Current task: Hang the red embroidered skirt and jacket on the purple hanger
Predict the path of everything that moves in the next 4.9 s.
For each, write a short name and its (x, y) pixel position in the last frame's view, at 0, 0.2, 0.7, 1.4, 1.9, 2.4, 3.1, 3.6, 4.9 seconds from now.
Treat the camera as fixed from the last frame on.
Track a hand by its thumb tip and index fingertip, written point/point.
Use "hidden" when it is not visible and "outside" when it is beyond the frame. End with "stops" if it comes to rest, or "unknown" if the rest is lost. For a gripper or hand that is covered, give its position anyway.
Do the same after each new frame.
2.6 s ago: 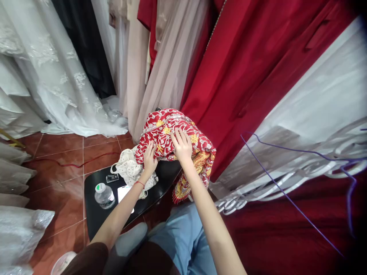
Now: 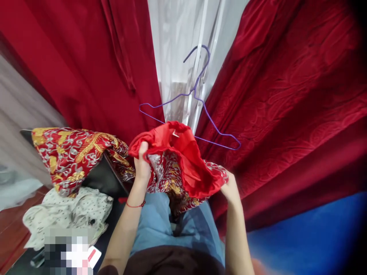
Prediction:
red embroidered skirt: (175, 167) (176, 168) (181, 171) (181, 175) (181, 171) (181, 170) (180, 168) (181, 172) (177, 174)
left hand: (143, 139)/(151, 135) (156, 137)/(154, 135) (172, 138)/(170, 139) (167, 131)/(165, 138) (166, 129)/(164, 133) (159, 122)/(157, 115) (151, 128)/(157, 118) (152, 138)/(154, 130) (134, 146)/(132, 138)
right hand: (210, 175)/(209, 170) (212, 171)/(232, 153) (193, 192)/(173, 183) (192, 196)/(202, 187) (235, 169)/(233, 171) (230, 153)/(228, 156) (229, 141)/(228, 145) (211, 119)/(217, 128) (207, 124)/(208, 127)

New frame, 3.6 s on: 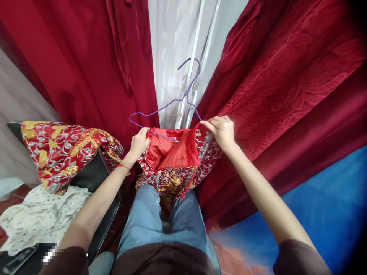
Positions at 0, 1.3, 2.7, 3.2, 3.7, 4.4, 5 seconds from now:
red embroidered skirt: (173, 168) (170, 170) (166, 161) (168, 160) (167, 158) (166, 162) (170, 161)
left hand: (146, 136)/(149, 129) (128, 143)/(127, 135) (122, 108)/(123, 109) (138, 100)/(138, 102) (141, 107)/(136, 112) (148, 127)/(146, 126) (147, 128)/(146, 128)
right hand: (201, 120)/(206, 129) (198, 125)/(198, 128) (197, 127)/(198, 128) (201, 125)/(204, 126) (203, 142)/(200, 128) (162, 136)/(160, 129) (164, 144)/(154, 147)

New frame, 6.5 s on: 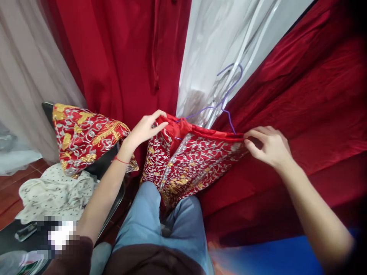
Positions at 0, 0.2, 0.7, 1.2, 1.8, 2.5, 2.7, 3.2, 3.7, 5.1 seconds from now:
red embroidered skirt: (186, 160) (189, 161) (188, 164) (188, 160) (189, 157) (191, 155) (191, 156) (192, 154) (196, 157) (189, 160)
left hand: (167, 123)/(167, 118) (165, 118)/(163, 114) (164, 112)/(160, 111) (163, 116)/(160, 113) (157, 129)/(149, 119) (159, 166)/(163, 165) (160, 166)/(163, 163) (167, 166)/(166, 168) (168, 172)/(169, 173) (179, 113)/(178, 117)
right hand: (242, 139)/(242, 139) (246, 146)/(244, 139) (242, 139)/(245, 133) (166, 161)/(167, 166) (166, 159)/(165, 166) (164, 164)/(163, 166) (165, 159)/(163, 162) (175, 135)/(172, 137) (184, 129)/(181, 132) (242, 144)/(237, 141)

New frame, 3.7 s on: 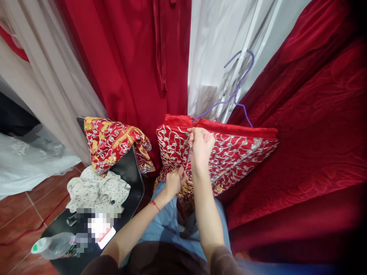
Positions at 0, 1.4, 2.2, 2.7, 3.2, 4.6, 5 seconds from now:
red embroidered skirt: (209, 157) (202, 160) (203, 160) (207, 161) (207, 153) stops
left hand: (183, 173)/(183, 174) (188, 113)/(187, 117) (187, 113)/(185, 118) (189, 118)/(191, 117) (183, 167)/(186, 168) (183, 162)/(184, 160) (167, 159)/(171, 156)
right hand: (192, 129)/(189, 132) (265, 140)/(258, 137) (266, 127)/(256, 127) (242, 130)/(243, 129) (209, 169)/(206, 161) (187, 171)/(185, 171) (183, 173)/(181, 178)

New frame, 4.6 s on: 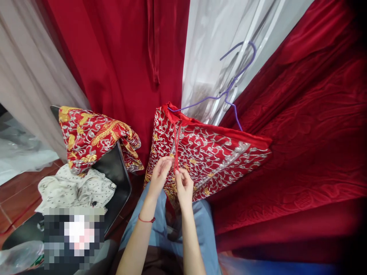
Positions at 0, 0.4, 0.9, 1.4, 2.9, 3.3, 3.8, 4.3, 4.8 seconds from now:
red embroidered skirt: (198, 154) (197, 156) (198, 155) (196, 162) (197, 162) (198, 161) (203, 160) (193, 163) (190, 164)
left hand: (172, 162)/(173, 159) (155, 158)/(161, 155) (173, 160)/(174, 161) (163, 166)/(164, 173) (155, 141)/(153, 144) (151, 131)/(150, 129) (182, 124)/(181, 127) (172, 121)/(173, 126) (165, 126)/(171, 129)
right hand: (177, 172)/(174, 171) (172, 173)/(170, 179) (167, 184)/(164, 188) (172, 144)/(169, 148) (215, 156)/(209, 153) (237, 162)/(229, 159) (179, 134)/(179, 127) (190, 119)/(185, 124) (192, 128)/(189, 131)

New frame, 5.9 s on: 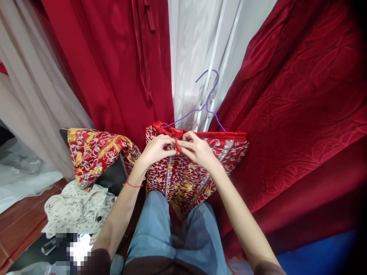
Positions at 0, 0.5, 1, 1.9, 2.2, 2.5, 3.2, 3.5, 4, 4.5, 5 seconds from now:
left hand: (178, 151)/(178, 149) (172, 139)/(168, 147) (160, 125)/(161, 127) (160, 131)/(160, 132) (172, 132)/(172, 132) (166, 134)/(167, 138) (170, 136)/(168, 134) (168, 135)/(166, 141) (169, 138)/(163, 145) (163, 137)/(161, 146) (160, 131)/(161, 134)
right hand: (179, 147)/(173, 142) (170, 139)/(169, 138) (187, 133)/(186, 133) (189, 135)/(190, 134) (175, 134)/(174, 125) (169, 133)/(169, 130) (186, 138)/(187, 136) (177, 133)/(175, 136) (173, 134)/(176, 138) (176, 140)/(176, 144) (192, 139)/(192, 139)

